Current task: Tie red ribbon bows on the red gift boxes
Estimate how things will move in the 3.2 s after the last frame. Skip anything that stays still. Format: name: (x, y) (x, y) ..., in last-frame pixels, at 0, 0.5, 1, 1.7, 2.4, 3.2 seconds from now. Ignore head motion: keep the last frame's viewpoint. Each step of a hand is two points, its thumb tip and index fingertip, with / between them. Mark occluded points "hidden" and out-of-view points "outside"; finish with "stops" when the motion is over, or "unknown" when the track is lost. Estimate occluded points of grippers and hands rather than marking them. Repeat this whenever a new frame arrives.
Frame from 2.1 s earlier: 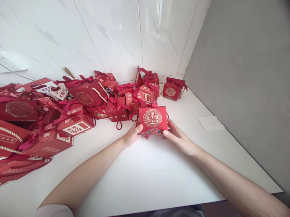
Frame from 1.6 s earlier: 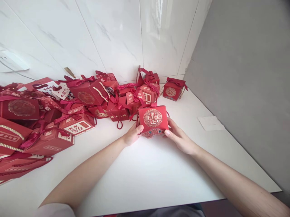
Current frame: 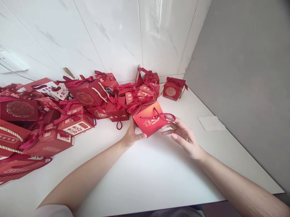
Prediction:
red gift box with gold emblem, bow and red cord handles: (150, 119) (148, 116) (152, 119) (152, 120) (164, 139) (164, 139)
left hand: (148, 135)/(147, 115) (137, 125)/(149, 120) (134, 114)/(156, 122) (137, 113)/(158, 124) (137, 124)/(146, 132) (146, 127)/(140, 112)
right hand: (171, 133)/(167, 119) (178, 118)/(173, 116) (172, 122)/(171, 129) (168, 124)/(165, 135) (174, 116)/(173, 117) (182, 110)/(189, 125)

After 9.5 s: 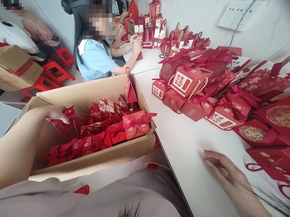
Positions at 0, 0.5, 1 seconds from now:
right hand: (208, 162)/(206, 154) (216, 170)/(213, 163) (219, 171)/(215, 164)

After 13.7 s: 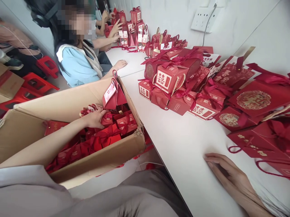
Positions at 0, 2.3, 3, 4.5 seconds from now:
left hand: (105, 127)/(108, 110) outside (274, 171)/(283, 173) outside
right hand: (209, 165)/(206, 161) outside unknown

